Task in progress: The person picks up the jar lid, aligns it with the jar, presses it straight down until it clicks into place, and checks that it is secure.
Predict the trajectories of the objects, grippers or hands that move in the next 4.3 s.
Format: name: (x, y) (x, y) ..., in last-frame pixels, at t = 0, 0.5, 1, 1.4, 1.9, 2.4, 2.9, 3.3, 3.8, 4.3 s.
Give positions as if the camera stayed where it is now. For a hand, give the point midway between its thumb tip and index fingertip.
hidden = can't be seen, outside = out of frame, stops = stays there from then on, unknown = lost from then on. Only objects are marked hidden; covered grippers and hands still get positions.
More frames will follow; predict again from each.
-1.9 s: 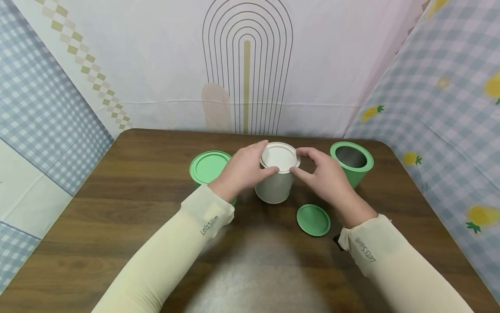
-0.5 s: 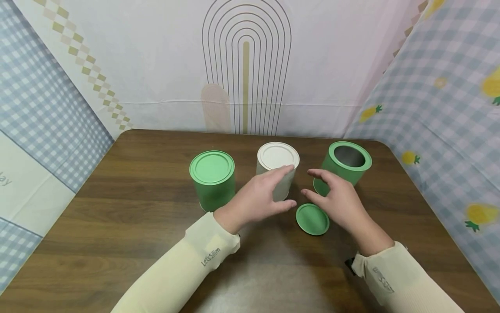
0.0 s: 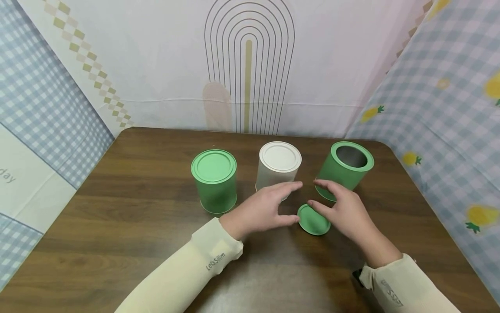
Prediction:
round green jar lid: (314, 219) (314, 219) (314, 219) (314, 218) (314, 218) (314, 218) (313, 218) (313, 217) (315, 213) (319, 204)
right hand: (314, 191) (317, 203) (318, 210) (317, 215) (321, 219) (322, 222) (322, 221) (322, 218) (324, 214) (330, 206)

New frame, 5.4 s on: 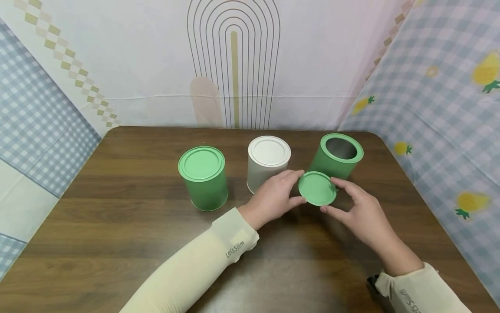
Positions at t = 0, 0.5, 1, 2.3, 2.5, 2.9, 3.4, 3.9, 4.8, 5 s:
round green jar lid: (317, 189) (323, 180) (330, 172) (341, 159) (342, 158) (342, 155) (344, 151) (343, 148) stops
left hand: (306, 185) (311, 178) (319, 170) (330, 157) (331, 155) (332, 152) (334, 148) (333, 144) stops
right hand: (328, 193) (333, 187) (340, 179) (351, 163) (351, 161) (353, 158) (353, 154) (353, 149) stops

